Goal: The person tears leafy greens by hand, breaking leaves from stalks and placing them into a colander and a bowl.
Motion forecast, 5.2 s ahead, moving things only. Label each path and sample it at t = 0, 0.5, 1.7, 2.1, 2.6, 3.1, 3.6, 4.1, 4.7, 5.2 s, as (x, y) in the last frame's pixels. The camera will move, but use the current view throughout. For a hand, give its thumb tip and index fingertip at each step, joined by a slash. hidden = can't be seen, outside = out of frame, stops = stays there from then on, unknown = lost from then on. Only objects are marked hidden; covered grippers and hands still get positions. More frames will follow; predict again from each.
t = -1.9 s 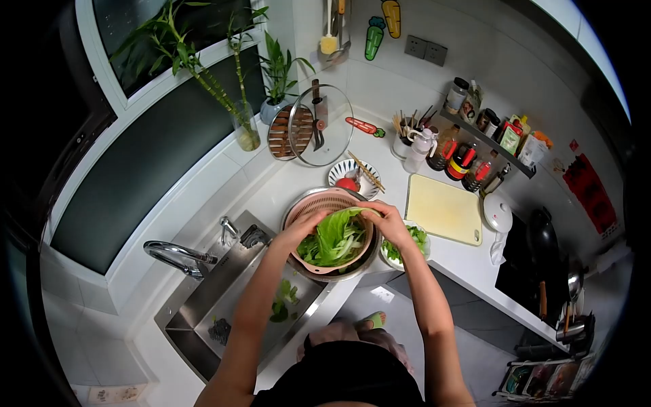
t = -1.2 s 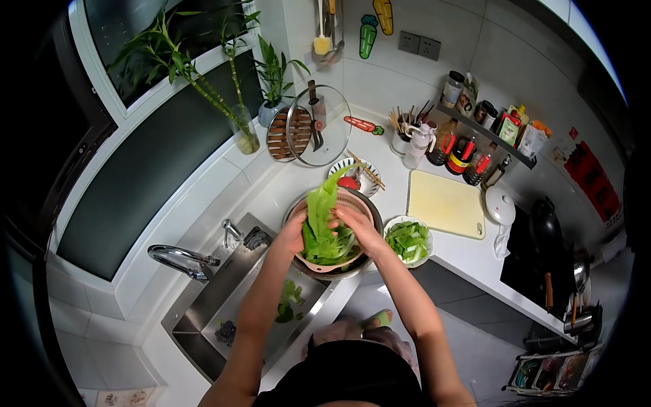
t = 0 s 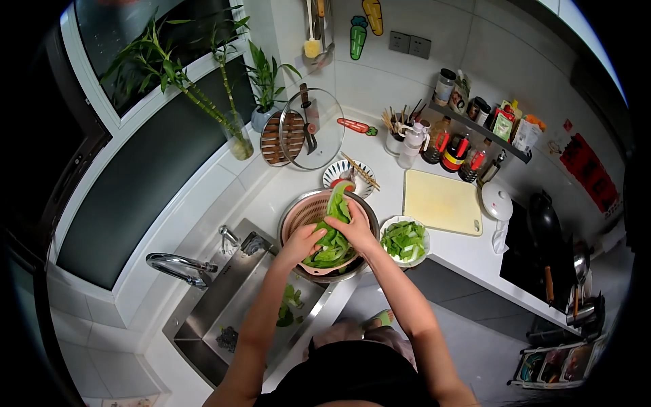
green leaf with pale stalk: (337, 212) (341, 207) (337, 222) (324, 220) (308, 225) (326, 231) stops
left hand: (323, 230)/(326, 237) (329, 226)/(327, 225) (318, 224)/(322, 223) (316, 221)/(319, 215) (306, 221)/(312, 216) (289, 211)/(290, 207) (326, 228)/(326, 229) (306, 209)/(316, 215) (328, 233)/(335, 232) (331, 235)/(333, 244)
right hand: (331, 216)/(336, 201) (330, 218)/(339, 200) (338, 216)/(338, 207) (349, 218)/(346, 214) (324, 222)/(318, 208) (338, 227)/(338, 224) (337, 235)/(339, 237) (345, 237)/(344, 244) (340, 233)/(340, 242) (331, 248)/(331, 236)

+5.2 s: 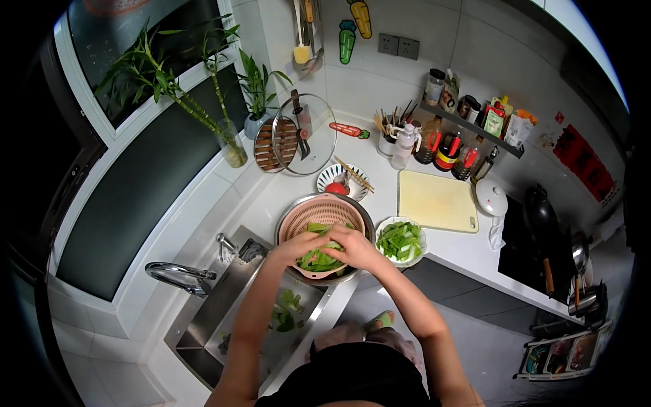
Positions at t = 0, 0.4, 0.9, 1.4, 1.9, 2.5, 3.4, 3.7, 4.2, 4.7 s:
green leaf with pale stalk: (323, 237) (332, 232) (339, 254) (370, 249) (378, 252) (394, 208) hidden hidden hidden hidden
left hand: (326, 239)/(329, 247) (323, 231)/(325, 236) (345, 240)/(347, 243) (370, 254)/(366, 256) (384, 241)/(381, 246) (401, 210)/(398, 200) (409, 220)/(410, 216) (386, 233)/(386, 226) (332, 240)/(329, 232) (317, 239)/(322, 223)
right hand: (327, 251)/(327, 239) (347, 238)/(347, 235) (356, 251)/(351, 249) (382, 246)/(382, 246) (394, 251)/(391, 248) (418, 261)/(417, 261) (420, 252)/(419, 248) (401, 240)/(397, 238) (364, 247)/(358, 246) (357, 240)/(352, 239)

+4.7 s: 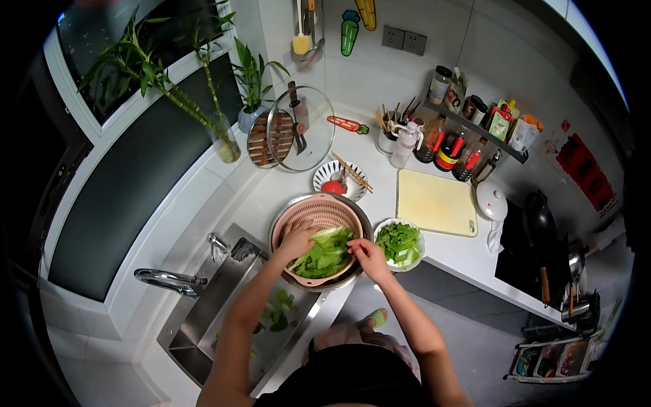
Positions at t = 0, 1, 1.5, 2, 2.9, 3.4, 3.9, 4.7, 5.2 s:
green leaf with pale stalk: (325, 239) (329, 227) (333, 221) (327, 236) (320, 232) (323, 239) (329, 238) (324, 244) (332, 246)
left hand: (312, 242)/(318, 225) (306, 220)/(311, 216) (314, 221)/(316, 214) (320, 225)/(316, 222) (304, 225)/(307, 221) (298, 239)/(289, 218) (311, 230)/(318, 227) (312, 228)/(316, 232) (312, 233)/(319, 233)
right hand: (355, 246)/(350, 245) (366, 222)/(363, 221) (349, 242)/(350, 231) (358, 223)/(341, 231) (329, 236)/(328, 233) (344, 244)/(341, 239) (362, 241)/(365, 240) (345, 242)/(345, 237) (351, 240)/(349, 239)

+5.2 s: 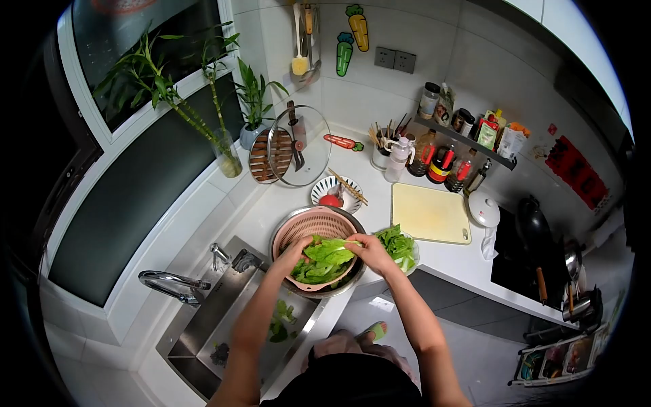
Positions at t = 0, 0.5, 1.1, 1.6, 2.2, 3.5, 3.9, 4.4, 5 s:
green leaf with pale stalk: (330, 251) (336, 251) (352, 242) (342, 250) (330, 252) (406, 252) hidden hidden hidden
left hand: (311, 239)/(318, 240) (298, 224)/(304, 226) (327, 267)/(326, 272) (337, 258)/(338, 262) (311, 229)/(316, 232) (395, 241)/(384, 228) (387, 222)/(393, 220) (327, 249)/(327, 244) (313, 233)/(316, 235)
right hand: (347, 246)/(346, 245) (352, 249)/(352, 248) (357, 245)/(355, 245) (340, 253)/(342, 248) (344, 248)/(341, 246) (414, 259)/(412, 256) (416, 256)/(417, 249) (375, 252)/(375, 243) (339, 240)/(342, 240)

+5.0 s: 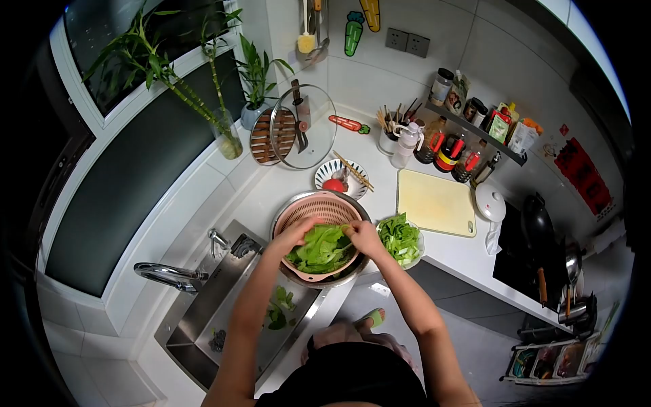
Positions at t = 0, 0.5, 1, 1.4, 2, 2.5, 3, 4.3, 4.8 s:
broad green leaf with white stalk: (324, 243) (331, 226) (354, 217) (317, 218) (331, 229) (340, 218) (335, 220) (341, 231) (348, 222)
left hand: (317, 222)/(320, 223) (317, 224)/(318, 219) (334, 235)/(332, 235) (306, 191)/(308, 192) (323, 199)/(330, 199) (330, 238)/(332, 229) (318, 232)/(319, 229) (318, 220)/(324, 224) (300, 215)/(303, 213)
right hand: (344, 229)/(347, 230) (356, 215)/(359, 218) (382, 209)/(384, 211) (367, 204)/(372, 200) (340, 218)/(342, 215) (358, 209)/(366, 199) (350, 217)/(348, 212) (348, 220)/(344, 211) (358, 218)/(357, 213)

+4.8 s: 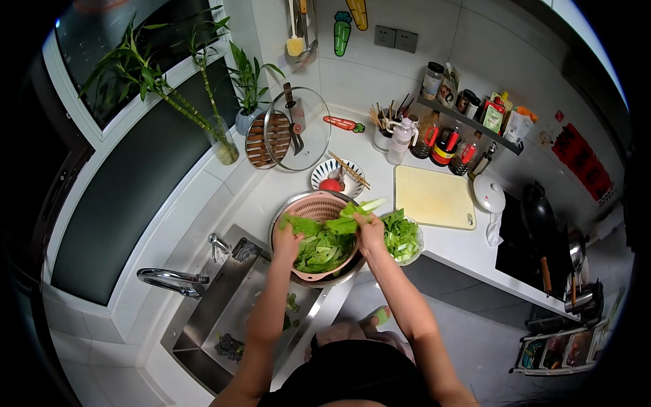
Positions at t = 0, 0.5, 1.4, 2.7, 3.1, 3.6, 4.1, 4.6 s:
broad green leaf with white stalk: (344, 220) (340, 224) (340, 223) (331, 224) (332, 226) (326, 224) (333, 225) (355, 230)
left hand: (296, 215)/(298, 214) (317, 226)/(316, 210) (333, 244)/(334, 242) (333, 228)/(338, 224) (308, 214)/(315, 213) (328, 236)/(333, 236) (295, 215)/(300, 217) (354, 231)/(356, 230)
right hand: (353, 215)/(352, 211) (347, 213)/(346, 210) (339, 224)/(337, 219) (342, 220)/(338, 215) (332, 228)/(332, 226) (346, 214)/(345, 216) (346, 225)/(344, 229) (362, 227)/(359, 228)

